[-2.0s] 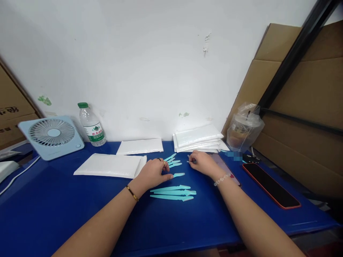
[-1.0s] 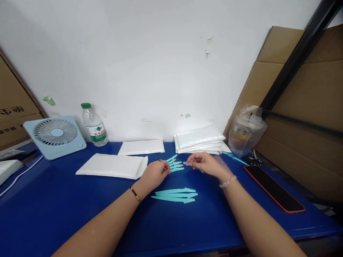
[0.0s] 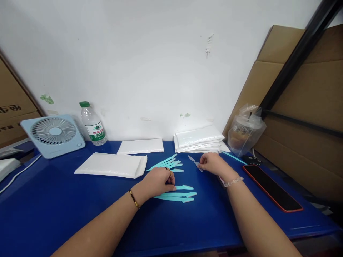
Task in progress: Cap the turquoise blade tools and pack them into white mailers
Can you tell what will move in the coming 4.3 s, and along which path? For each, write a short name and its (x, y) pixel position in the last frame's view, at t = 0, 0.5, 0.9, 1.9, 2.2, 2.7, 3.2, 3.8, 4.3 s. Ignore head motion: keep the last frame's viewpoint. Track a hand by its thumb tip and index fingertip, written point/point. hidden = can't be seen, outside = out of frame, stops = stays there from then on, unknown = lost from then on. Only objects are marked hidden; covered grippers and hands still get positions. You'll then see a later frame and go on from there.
turquoise blade tool: (177, 188) (171, 166) (173, 166) (169, 165) hidden hidden hidden hidden hidden
turquoise blade tool: (176, 194) (176, 194) (176, 194) (176, 194) (179, 194) (175, 179) (172, 166) (171, 165) hidden
turquoise blade tool: (173, 198) (173, 198) (173, 198) (173, 198) (173, 198) (173, 198) (173, 198) (173, 198) (175, 190)
left hand: (176, 190)/(173, 187) (167, 169)/(166, 171) (168, 169)/(167, 171) (168, 167)/(168, 163) (179, 195)/(177, 191) (169, 178)/(169, 182) (165, 168)/(165, 172) (166, 167)/(166, 171) (171, 190)/(172, 190)
right hand: (200, 166)/(202, 166) (190, 162)/(189, 164) (186, 165)/(184, 167) (199, 158)/(199, 159) (190, 160)/(191, 161) (190, 162)/(189, 162) (188, 162)/(186, 164) (192, 159)/(187, 159) (194, 163)/(193, 163)

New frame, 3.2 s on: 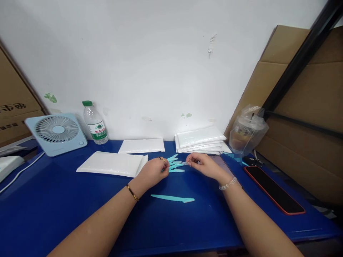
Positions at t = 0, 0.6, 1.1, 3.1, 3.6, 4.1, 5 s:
bunch of turquoise blade tools: (173, 163) (173, 163) (173, 163) (179, 184) (173, 182) (177, 176) (190, 164)
turquoise blade tool: (173, 198) (173, 198) (176, 190) hidden hidden hidden hidden
left hand: (166, 168)/(166, 172) (167, 167)/(167, 171) (172, 190)/(173, 190) (176, 188)/(180, 170) (126, 182)/(135, 149) (119, 178)/(128, 153) (179, 178)/(177, 147)
right hand: (189, 163)/(188, 164) (193, 159)/(188, 159) (195, 163)/(194, 163) (240, 174)/(250, 165) (179, 198)/(172, 166) (186, 176)/(180, 171) (177, 162)/(176, 164)

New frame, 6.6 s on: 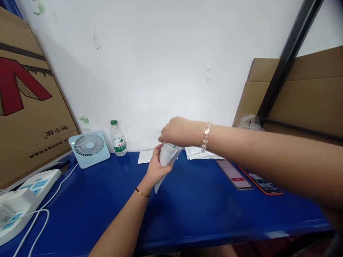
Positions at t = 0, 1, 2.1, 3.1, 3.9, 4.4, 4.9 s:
white padded mailer: (166, 161) (172, 165) (205, 141) stops
white padded mailer: (150, 156) (150, 156) (153, 157) (162, 141) (143, 155) (154, 158) (155, 155)
bunch of turquoise blade tools: hidden hidden hidden (186, 168) (190, 168) (193, 172) (193, 172)
left hand: (172, 164)/(165, 145) (165, 154)/(163, 146) (153, 154)/(154, 160) (182, 140)/(174, 134) (140, 146)/(146, 146) (152, 148)/(156, 148) (155, 147)/(157, 146)
right hand: (174, 142)/(168, 144) (174, 140)/(181, 143) (167, 154)/(169, 150) (186, 159)/(181, 160) (197, 156)/(200, 163) (190, 159)/(188, 158) (185, 165)/(186, 165)

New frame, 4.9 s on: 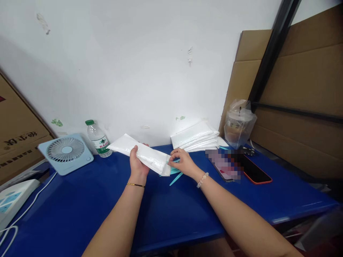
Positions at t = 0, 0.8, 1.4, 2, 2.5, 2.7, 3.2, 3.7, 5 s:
white padded mailer: (140, 153) (120, 163) stops
left hand: (135, 146)/(138, 145) (113, 160)/(89, 164) (174, 178)/(175, 174) (170, 164)/(169, 166) (170, 166)/(169, 163) (172, 168)/(169, 164) (170, 168)/(167, 170) (176, 174)/(173, 172) (171, 171)/(170, 164)
right hand: (170, 162)/(171, 162) (183, 178)/(176, 166) (185, 180)/(178, 169) (184, 161)/(183, 162) (183, 164)/(184, 163) (182, 165)/(183, 164) (184, 166)/(185, 165) (187, 173)/(189, 169) (188, 178)/(188, 174)

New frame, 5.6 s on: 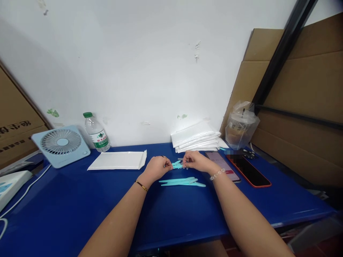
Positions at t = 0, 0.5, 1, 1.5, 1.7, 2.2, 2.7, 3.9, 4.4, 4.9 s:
bunch of turquoise blade tools: (181, 182) (181, 182) hidden hidden hidden (173, 168) stops
turquoise blade tool: hidden (187, 186) (187, 186) (187, 186) (187, 186) (187, 187) (175, 165) hidden hidden hidden
turquoise blade tool: hidden hidden hidden hidden hidden hidden hidden (176, 165) (172, 182) (172, 182)
left hand: (171, 167)/(170, 169) (170, 170)/(172, 164) (173, 167)/(172, 169) (174, 169)/(173, 161) (174, 169)/(175, 169) (172, 171)/(172, 163) (174, 164)/(172, 171) (174, 169)/(174, 171) (170, 171)/(170, 170) (169, 167)/(169, 168)
right hand: (185, 165)/(185, 165) (190, 181)/(190, 177) (187, 167)/(187, 167) (192, 182)/(192, 179) (187, 172)/(187, 171) (201, 193)/(199, 186) (186, 163)/(184, 164) (185, 158)/(187, 161) (193, 173)/(191, 173) (188, 165)/(186, 166)

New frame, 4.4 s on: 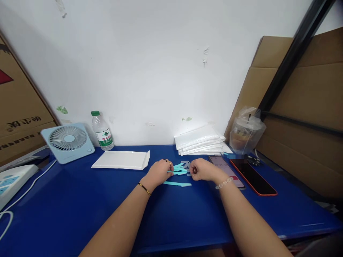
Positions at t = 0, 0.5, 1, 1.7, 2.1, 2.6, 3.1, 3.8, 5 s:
turquoise blade tool: hidden (176, 166) (175, 185) (174, 195) stops
left hand: (172, 173)/(173, 173) (172, 170)/(171, 170) (176, 178)/(175, 175) (172, 170)/(171, 171) (174, 167)/(171, 168) (176, 181)/(173, 180) (168, 165)/(167, 167) (172, 164)/(171, 166) (168, 165)/(168, 166)
right hand: (196, 177)/(194, 177) (192, 168)/(189, 169) (197, 170)/(193, 171) (195, 167)/(192, 164) (191, 154)/(189, 154) (189, 162)/(189, 164) (190, 163)/(190, 165) (186, 162)/(184, 161) (191, 163)/(190, 161)

